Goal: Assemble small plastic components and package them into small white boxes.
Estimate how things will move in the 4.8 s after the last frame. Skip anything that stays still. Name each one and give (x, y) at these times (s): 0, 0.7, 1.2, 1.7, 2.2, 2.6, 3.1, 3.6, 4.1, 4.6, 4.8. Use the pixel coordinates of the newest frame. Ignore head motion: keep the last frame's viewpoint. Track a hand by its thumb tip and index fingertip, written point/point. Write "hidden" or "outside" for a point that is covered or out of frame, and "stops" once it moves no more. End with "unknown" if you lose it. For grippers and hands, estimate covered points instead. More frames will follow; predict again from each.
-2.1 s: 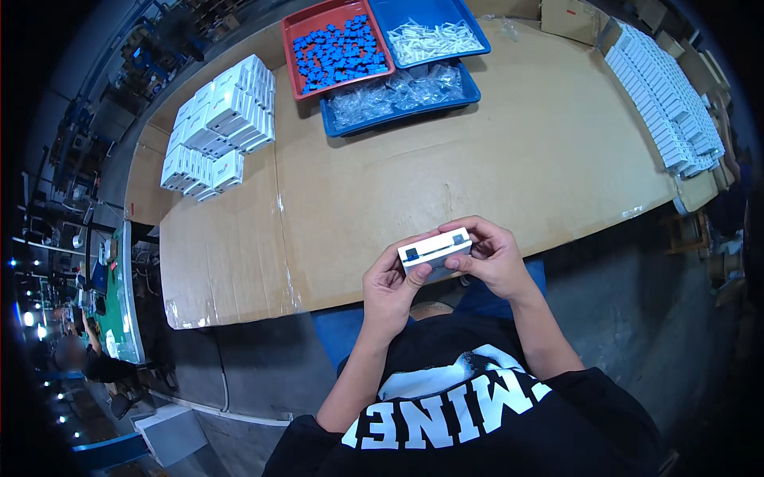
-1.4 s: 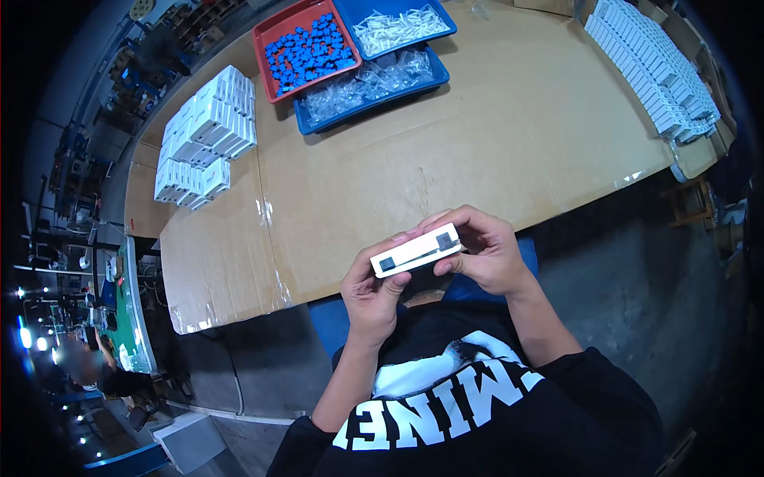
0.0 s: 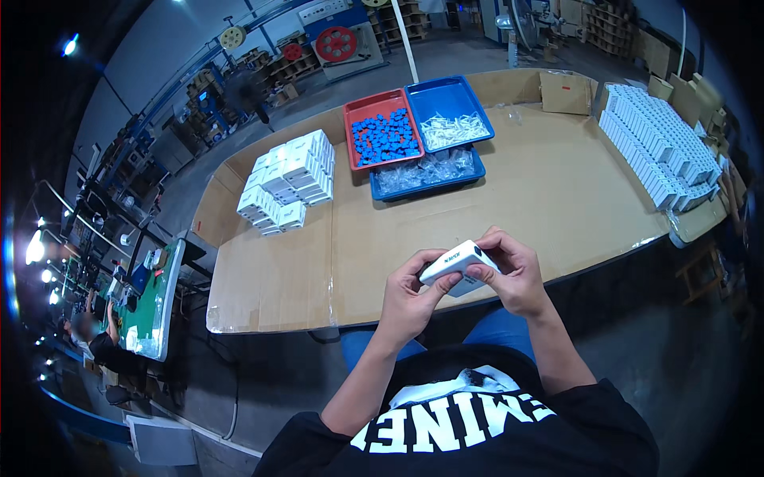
small white plastic box: (460, 266) (436, 263) (614, 209) (674, 164) (672, 165) (672, 168) hidden hidden hidden hidden hidden
left hand: (456, 280)/(450, 256) (435, 285)/(419, 270) (532, 285)/(531, 262) (561, 301)/(555, 270) (559, 303)/(554, 278) (564, 302)/(559, 275) (554, 275)/(553, 254) (340, 279)/(338, 269) (292, 289)/(282, 275) (297, 290)/(286, 274) (298, 292)/(287, 276)
right hand: (469, 274)/(469, 252) (432, 280)/(444, 246) (599, 216)/(624, 200) (665, 158)/(683, 166) (659, 158)/(671, 163) (663, 160)/(673, 164) (558, 225)/(556, 222) (464, 238)/(460, 234) (297, 145)/(297, 141) (278, 146)/(284, 139) (278, 152)/(287, 144)

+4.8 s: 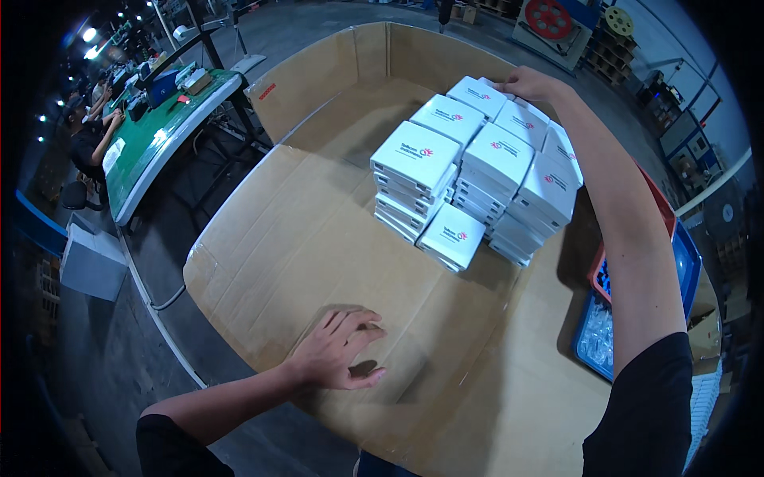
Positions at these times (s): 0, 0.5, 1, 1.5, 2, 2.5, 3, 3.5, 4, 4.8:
small white plastic box: (494, 87) (489, 77) (582, 118) (598, 453) outside outside outside outside outside outside
left hand: (379, 369)/(381, 334) (377, 365)/(380, 334) (376, 361)/(376, 336) (374, 334)/(384, 318) outside outside outside (557, 471)/(557, 457) outside/(568, 446) outside/(563, 450)
right hand: (496, 88)/(510, 89) (488, 84)/(503, 81) (579, 118)/(588, 98) (619, 431)/(615, 399) outside outside outside outside/(577, 469) outside/(569, 476) outside/(569, 474)

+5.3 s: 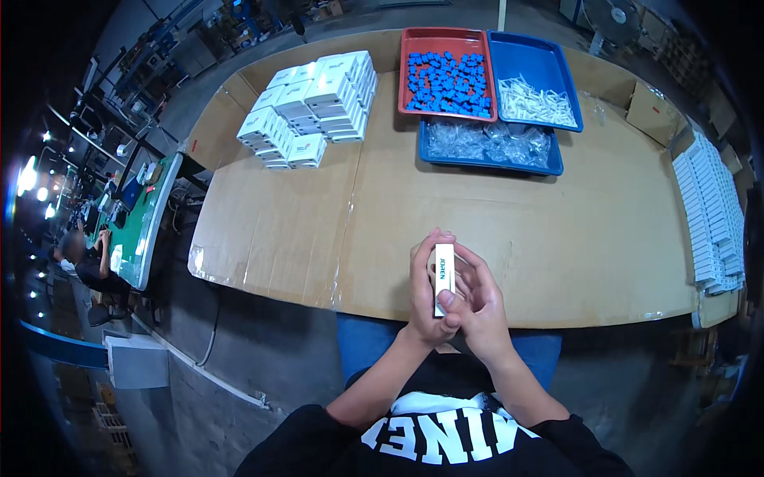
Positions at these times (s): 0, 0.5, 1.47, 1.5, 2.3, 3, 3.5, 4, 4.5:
small white plastic box: (444, 277) (439, 283) (442, 269) (441, 268) (462, 283) (441, 272) (440, 274) (432, 277) (443, 275)
left hand: (455, 326)/(434, 231) (425, 321)/(433, 244) (439, 314)/(427, 236) (439, 309)/(425, 233) (438, 256)/(477, 260) (433, 261)/(450, 255) (434, 262)/(446, 260) (434, 274)/(425, 243) (430, 273)/(427, 237)
right hand: (439, 291)/(456, 244) (434, 297)/(449, 251) (463, 287)/(459, 252) (466, 285)/(460, 251) (452, 323)/(467, 258) (456, 301)/(456, 267) (454, 299)/(455, 272) (457, 295)/(447, 271) (449, 299)/(453, 264)

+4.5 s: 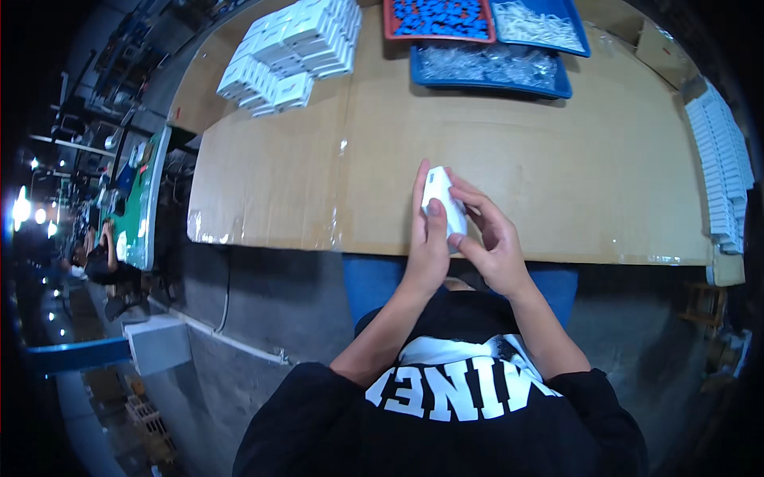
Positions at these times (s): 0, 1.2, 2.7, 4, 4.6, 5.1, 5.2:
small white plastic box: (442, 206) (440, 222) (457, 243) (434, 211) (433, 215) (428, 214) (434, 212)
left hand: (426, 203)/(422, 167) (446, 260)/(419, 174) (430, 207)/(473, 213) (425, 200)/(447, 203) (426, 203)/(447, 215) (428, 210)/(424, 179) (437, 229)/(422, 174)
right hand: (451, 232)/(452, 193) (440, 224)/(446, 199) (447, 277)/(454, 213) (453, 240)/(452, 207) (454, 241)/(450, 214) (459, 225)/(451, 201) (468, 212)/(457, 198)

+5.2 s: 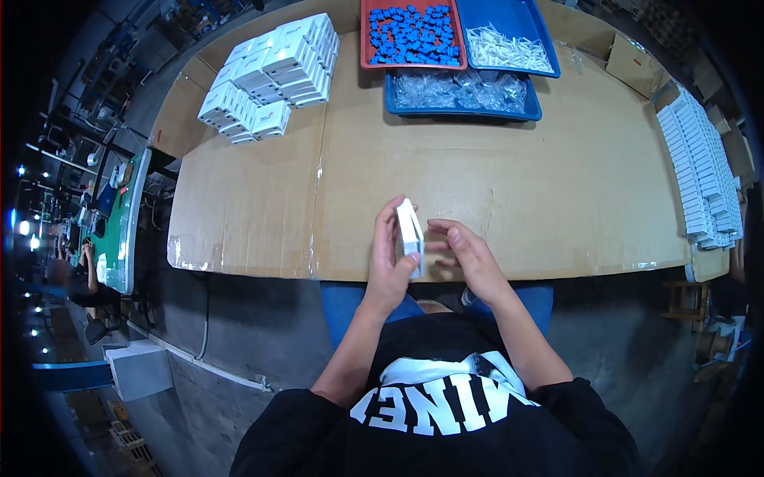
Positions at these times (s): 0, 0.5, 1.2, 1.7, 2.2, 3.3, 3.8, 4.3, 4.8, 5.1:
small white plastic box: (411, 236) (424, 233) (416, 240) (428, 244) (419, 250) (440, 259) (444, 263) (423, 231) (420, 240) (417, 244)
left hand: (415, 252)/(399, 199) (412, 231)/(413, 193) (403, 258)/(407, 199) (435, 274)/(405, 197) (420, 278)/(410, 218) (414, 227)/(455, 230) (419, 231)/(458, 237) (418, 227)/(414, 211) (413, 225)/(414, 214) (407, 236)/(416, 228)
right hand: (443, 235)/(433, 222) (426, 273)/(432, 220) (431, 274)/(435, 231) (439, 243)/(433, 226) (423, 261)/(424, 227) (434, 293)/(435, 235) (433, 298)/(444, 238) (442, 263)/(441, 220) (435, 268)/(435, 237) (430, 272)/(432, 241)

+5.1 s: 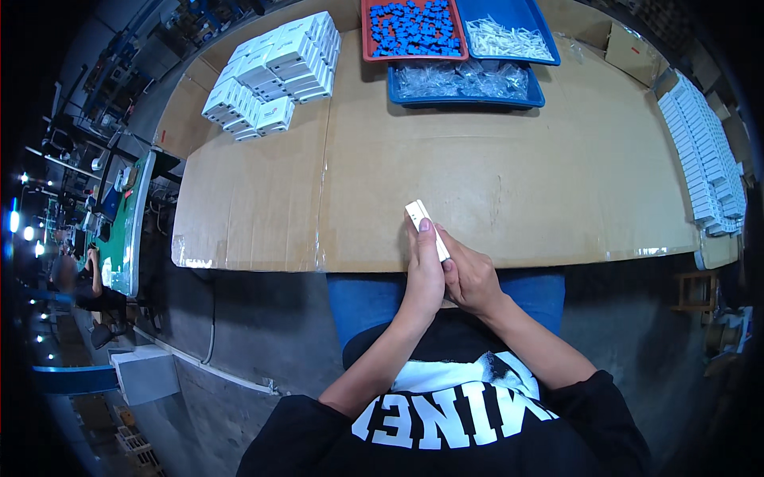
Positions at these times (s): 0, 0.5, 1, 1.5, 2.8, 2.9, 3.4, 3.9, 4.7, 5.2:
small white plastic box: (426, 230) (419, 231) (421, 224) (433, 221) (440, 225) (435, 227) (426, 240) (440, 244) (450, 253) (423, 225)
white plastic box lid: hidden hidden hidden hidden hidden hidden hidden (444, 241) (508, 234) (490, 228)
left hand: (416, 221)/(425, 216) (412, 224)/(428, 219) (430, 235)/(394, 186) (415, 220)/(421, 187) (449, 256)/(417, 185) (446, 254)/(418, 185) (401, 271)/(424, 203) (397, 213)/(451, 207) (408, 231)/(460, 224) (428, 251)/(402, 210)
right hand: (441, 259)/(442, 227) (438, 256)/(437, 227) (452, 252)/(443, 221) (441, 256)/(443, 208) (439, 235)/(443, 212) (435, 238)/(438, 206) (439, 246)/(439, 205) (435, 290)/(433, 220) (509, 229)/(505, 187) (491, 254)/(493, 240)

